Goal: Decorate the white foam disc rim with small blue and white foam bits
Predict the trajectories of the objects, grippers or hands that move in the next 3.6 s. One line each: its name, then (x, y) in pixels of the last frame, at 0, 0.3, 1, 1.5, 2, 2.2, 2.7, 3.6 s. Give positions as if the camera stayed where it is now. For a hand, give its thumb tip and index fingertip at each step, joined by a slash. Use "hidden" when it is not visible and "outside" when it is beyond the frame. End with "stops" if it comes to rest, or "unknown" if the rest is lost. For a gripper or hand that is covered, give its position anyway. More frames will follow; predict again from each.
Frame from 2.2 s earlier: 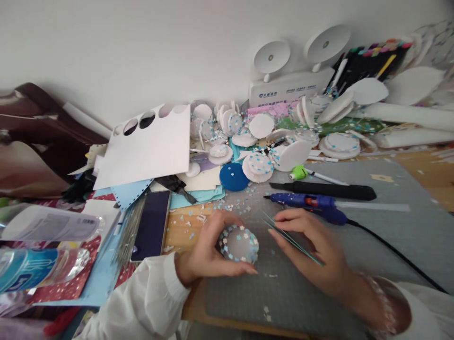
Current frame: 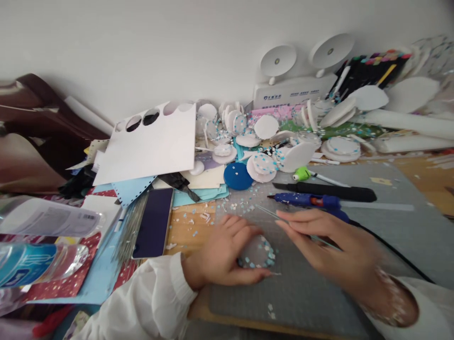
white foam disc with blue and white decorated rim: (256, 253) (258, 243) stops
teal tweezers: (298, 229) (305, 239) (306, 241) (305, 240) (246, 229) (238, 223) (231, 246) (241, 258)
left hand: (273, 280)/(266, 237) (271, 271)/(262, 220) (250, 232)/(254, 231) (252, 233)/(255, 232) (251, 238)/(260, 244) (244, 229)/(253, 241) (239, 224)/(232, 243) (254, 243)/(232, 250)
right hand: (282, 226)/(285, 231) (295, 240)/(299, 245) (291, 241)/(304, 247) (289, 240)/(302, 246) (279, 273)/(265, 272) (252, 270)/(253, 267) (338, 235)/(351, 239) (303, 215)/(313, 226)

